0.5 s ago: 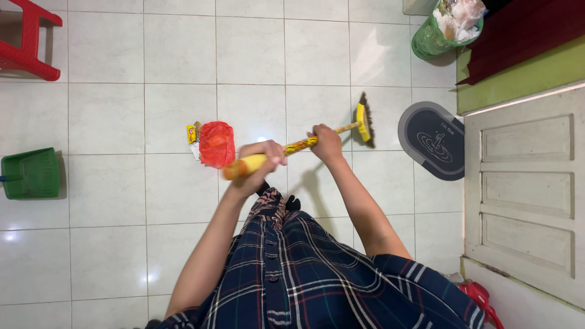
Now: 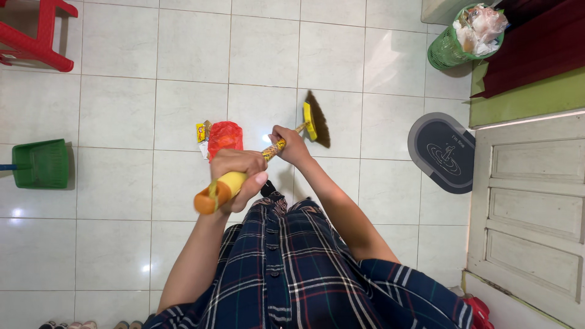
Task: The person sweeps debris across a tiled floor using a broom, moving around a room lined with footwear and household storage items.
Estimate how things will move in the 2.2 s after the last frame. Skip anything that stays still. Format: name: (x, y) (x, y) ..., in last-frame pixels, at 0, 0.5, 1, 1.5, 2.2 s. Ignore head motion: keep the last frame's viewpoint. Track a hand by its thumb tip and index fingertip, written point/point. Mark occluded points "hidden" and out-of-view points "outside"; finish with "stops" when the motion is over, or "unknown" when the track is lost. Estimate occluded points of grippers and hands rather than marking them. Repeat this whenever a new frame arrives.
yellow broom with patterned handle: (277, 146) (313, 127) (293, 115) (287, 132) (226, 186)
left hand: (263, 174)/(244, 184) (298, 139)/(286, 150) (273, 130)/(269, 154) (287, 153)/(279, 172) (163, 247)/(178, 253)
right hand: (269, 136)/(277, 139) (306, 123)/(315, 126) (281, 117)/(292, 121) (281, 136)/(286, 132) (234, 165)/(243, 166)

